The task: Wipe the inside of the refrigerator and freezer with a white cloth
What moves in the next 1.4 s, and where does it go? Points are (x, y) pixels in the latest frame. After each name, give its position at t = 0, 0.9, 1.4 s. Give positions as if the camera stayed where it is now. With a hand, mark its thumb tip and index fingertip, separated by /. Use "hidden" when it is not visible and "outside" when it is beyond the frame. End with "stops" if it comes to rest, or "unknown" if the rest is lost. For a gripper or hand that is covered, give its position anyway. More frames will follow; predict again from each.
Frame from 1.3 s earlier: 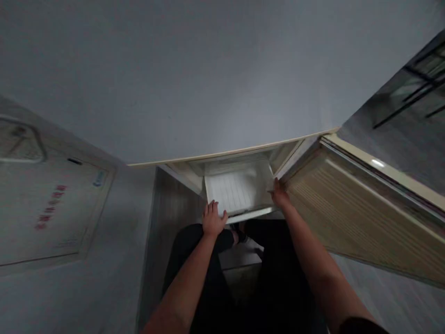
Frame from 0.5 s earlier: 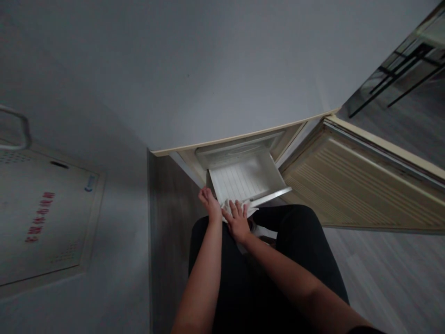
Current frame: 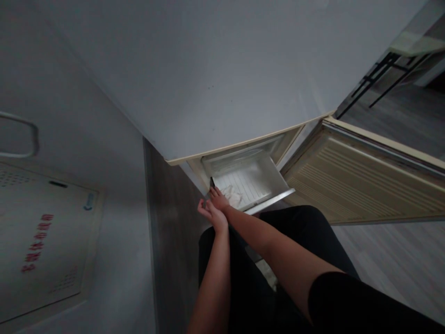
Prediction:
white cloth: (251, 219) (256, 219) (242, 206)
left hand: (206, 200)/(203, 200) (246, 198)/(248, 200) (240, 196)/(235, 200)

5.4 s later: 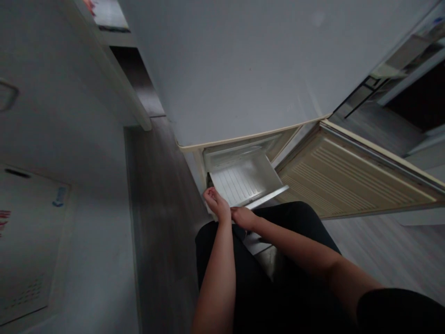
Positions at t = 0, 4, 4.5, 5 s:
white cloth: (211, 208) (264, 231) (264, 217) (264, 202)
white plastic freezer drawer: (245, 182) (247, 182) (253, 180) (253, 173)
left hand: (212, 190)/(213, 189) (230, 194)/(228, 194) (255, 208)/(251, 210) (248, 180)/(253, 181)
right hand: (230, 217)/(226, 216) (266, 212)/(262, 209) unknown

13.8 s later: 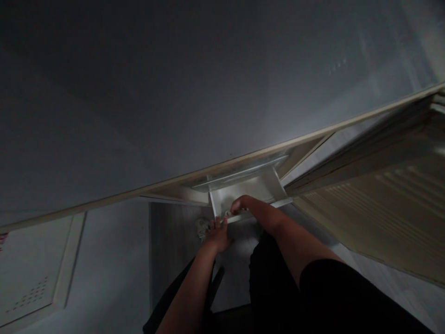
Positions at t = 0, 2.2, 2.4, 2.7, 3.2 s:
white cloth: hidden hidden hidden (253, 205) (235, 218)

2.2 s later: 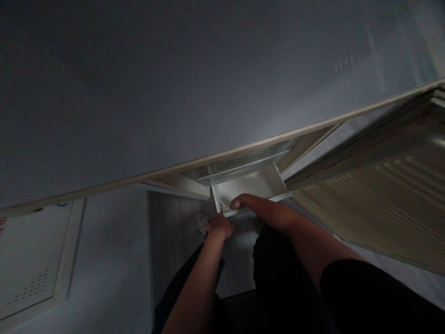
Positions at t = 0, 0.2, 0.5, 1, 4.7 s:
white cloth: hidden hidden (254, 198) (237, 211) (307, 220)

